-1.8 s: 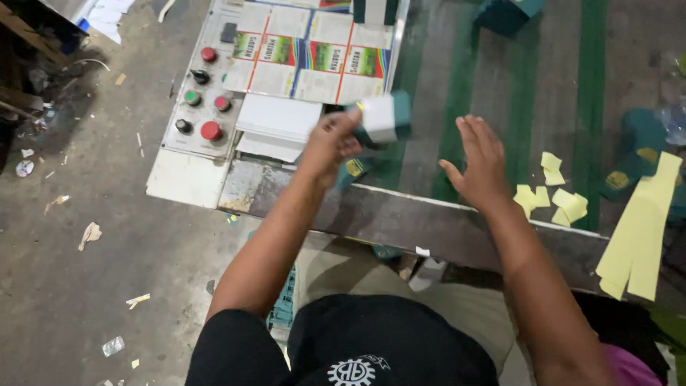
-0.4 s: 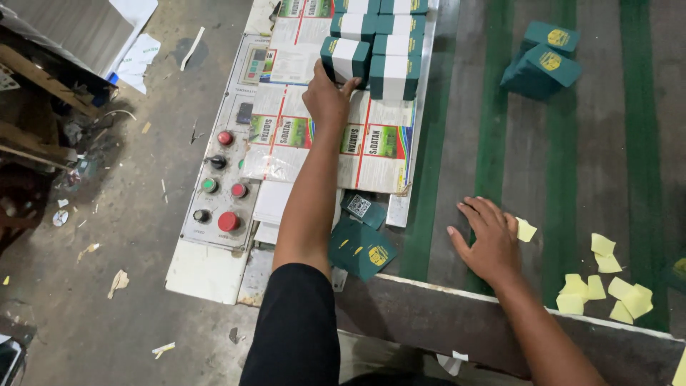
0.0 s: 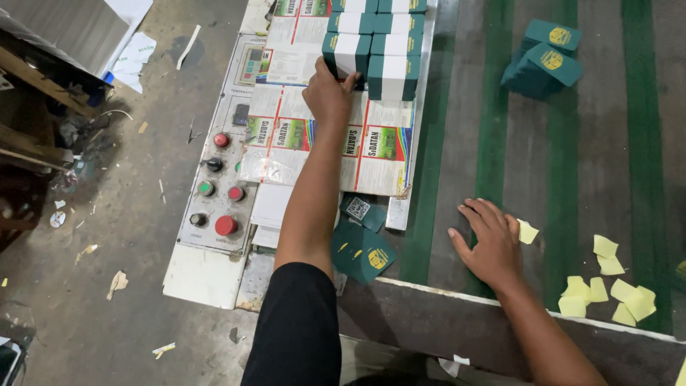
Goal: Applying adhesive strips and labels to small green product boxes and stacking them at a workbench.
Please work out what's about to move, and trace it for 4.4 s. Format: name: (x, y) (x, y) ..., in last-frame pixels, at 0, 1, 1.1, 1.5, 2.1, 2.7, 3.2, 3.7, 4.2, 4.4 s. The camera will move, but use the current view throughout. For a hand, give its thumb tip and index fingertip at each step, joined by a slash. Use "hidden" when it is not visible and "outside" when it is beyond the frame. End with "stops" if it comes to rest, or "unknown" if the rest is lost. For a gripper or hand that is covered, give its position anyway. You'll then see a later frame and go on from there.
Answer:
long yellow-backed adhesive strip: outside outside outside outside outside outside (509, 297) (491, 264) (474, 280) (460, 273)
left hand: (357, 75)/(322, 58) (352, 90)/(317, 66) (377, 129)/(351, 101) outside/(479, 374) outside outside/(475, 372) (469, 349)/(467, 351) (478, 328)/(478, 330) (482, 339)/(480, 333) (480, 338)/(480, 333)
right hand: (453, 233)/(463, 208) (458, 227)/(466, 206) (460, 228)/(468, 207) (504, 252)/(512, 241) (656, 349)/outside (675, 343)/(664, 341) (493, 322)/(491, 311) (491, 334)/(504, 315) (490, 337)/(508, 320) (492, 337)/(510, 318)

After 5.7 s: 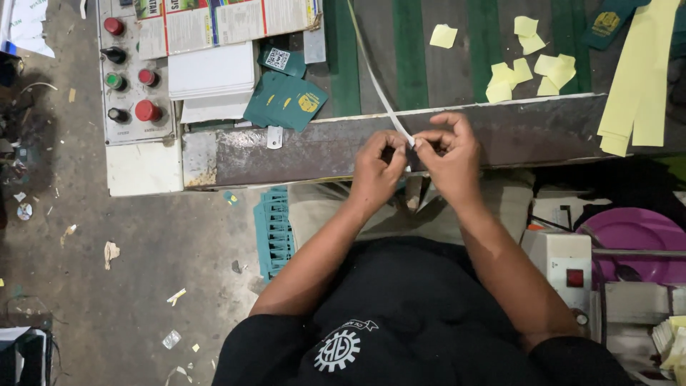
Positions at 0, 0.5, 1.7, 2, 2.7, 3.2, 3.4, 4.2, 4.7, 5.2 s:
long yellow-backed adhesive strip: (375, 80) (376, 73) (371, 79) (374, 73) (381, 81) (374, 76) (401, 80) (406, 105) (401, 105) (393, 102)
small yellow backing paper piece: hidden hidden hidden hidden hidden (415, 134) (472, 106) (485, 54) stops
left hand: (403, 149)/(399, 149) (407, 148)/(402, 147) (407, 158)/(403, 151) (407, 155)/(403, 149) (401, 153)/(398, 156) (405, 123)/(403, 136) (403, 124)/(400, 139) (392, 53)/(381, 61) (381, 38)/(372, 47) (372, 30)/(367, 39)
right hand: (419, 141)/(433, 122) (416, 145)/(426, 128) (415, 147)/(426, 130) (416, 147)/(428, 135) (415, 139)/(412, 134) (419, 135)/(419, 128) (484, 98)/(484, 99) outside outside outside

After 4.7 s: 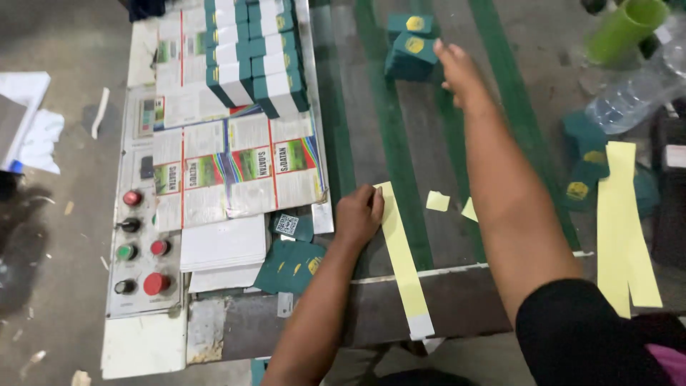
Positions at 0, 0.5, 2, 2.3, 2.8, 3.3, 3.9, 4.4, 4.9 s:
stack of green boxes with yellow logo: (412, 58) (418, 61) (442, 149) (448, 179) (454, 178) (437, 200) (418, 220) stops
long yellow-backed adhesive strip: (403, 259) (384, 251) (389, 256) (400, 263) (412, 270) (428, 268) (440, 309) stops
left hand: (382, 196)/(373, 202) (374, 191)/(369, 197) (377, 184)/(370, 188) (381, 180)/(374, 183) (396, 271)/(399, 246) (403, 252)/(402, 224) (409, 262)/(396, 206) (414, 268)/(401, 204) (416, 268)/(397, 200)
right hand: (439, 44)/(448, 48) (420, 55)/(434, 55) (426, 178)/(454, 127) (437, 209)/(463, 163) (452, 215)/(470, 174) (438, 245)/(458, 195) (431, 267)/(436, 205) (424, 243)/(436, 196) (462, 224)/(465, 181)

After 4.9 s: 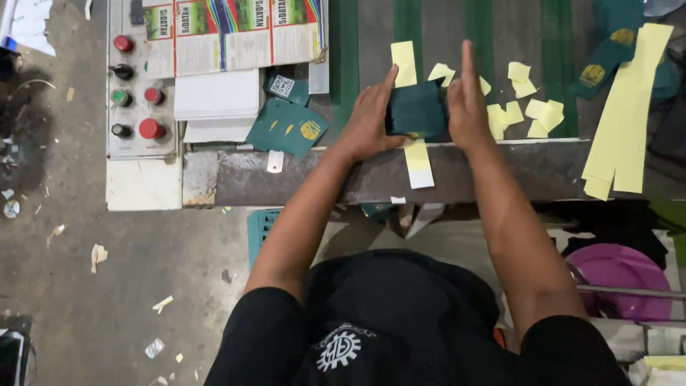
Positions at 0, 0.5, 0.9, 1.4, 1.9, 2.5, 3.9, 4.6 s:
stack of green boxes with yellow logo: (416, 110) (411, 107) (413, 106) (418, 100) (416, 97) (423, 101) (424, 96) (419, 99)
left hand: (408, 144)/(393, 66) (408, 140)/(379, 60) (404, 141)/(387, 71) (408, 129)/(383, 73) (405, 132)/(381, 72) (404, 129)/(392, 73) (410, 124)/(392, 62) (407, 126)/(387, 78)
right hand: (456, 79)/(467, 42) (453, 83)/(452, 53) (437, 92)/(446, 57) (421, 129)/(446, 62) (414, 132)/(455, 63) (427, 133)/(447, 70) (441, 128)/(450, 62) (423, 125)/(449, 73)

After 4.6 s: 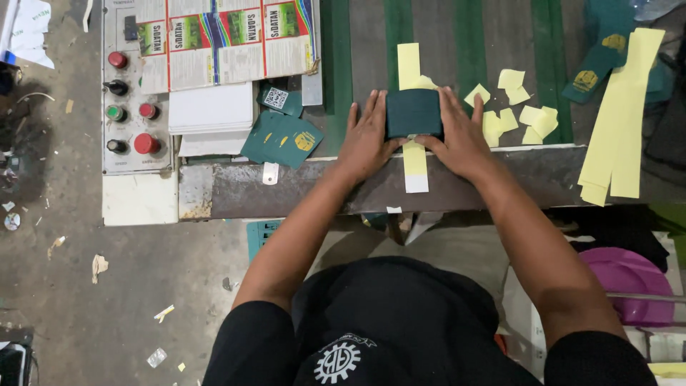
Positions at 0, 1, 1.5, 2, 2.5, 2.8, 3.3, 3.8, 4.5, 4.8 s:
long yellow-backed adhesive strip: (415, 155) (415, 155) (415, 155) (415, 155) (406, 83) (406, 78) (415, 114) (414, 120) (412, 120) (409, 124)
left hand: (402, 141)/(380, 93) (414, 118)/(394, 129) (416, 125)/(389, 139) (410, 131)/(411, 106) (403, 131)/(406, 106) (404, 130)/(405, 103) (404, 130)/(395, 104) (403, 125)/(404, 98) stops
right hand: (417, 139)/(442, 88) (434, 110)/(438, 126) (430, 116)/(449, 137) (429, 108)/(437, 112) (398, 52)/(409, 36) (416, 64)/(425, 63) (437, 128)/(419, 121) (436, 130)/(420, 123) (417, 125)/(426, 123) (415, 187)/(419, 154)

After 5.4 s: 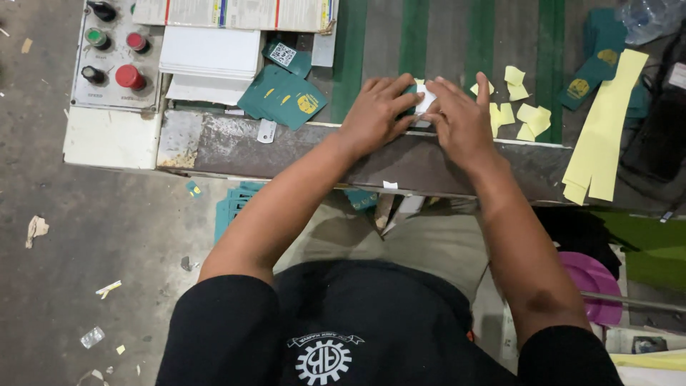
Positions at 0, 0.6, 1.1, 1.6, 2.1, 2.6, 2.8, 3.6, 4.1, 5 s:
stack of green boxes with yellow logo: (426, 104) (428, 104) (422, 108) (430, 99) (414, 93) (420, 90) (374, 68) outside outside outside
long yellow-backed adhesive strip: (424, 102) (427, 100) (423, 110) (427, 101) (415, 97) (422, 90) (372, 67) outside outside outside
left hand: (409, 121)/(418, 94) (414, 121)/(415, 97) (418, 122)/(411, 79) (417, 107)/(406, 94) (380, 108)/(371, 99) (408, 76)/(390, 71) (348, 60)/(349, 66) outside outside outside
right hand: (430, 115)/(428, 98) (422, 108)/(429, 99) (415, 85)/(426, 62) (450, 103)/(448, 90) (407, 108)/(432, 62) (411, 117)/(435, 82) (388, 106)/(422, 42) (392, 93)/(404, 60) (394, 91)/(401, 72) (398, 89)/(403, 73)

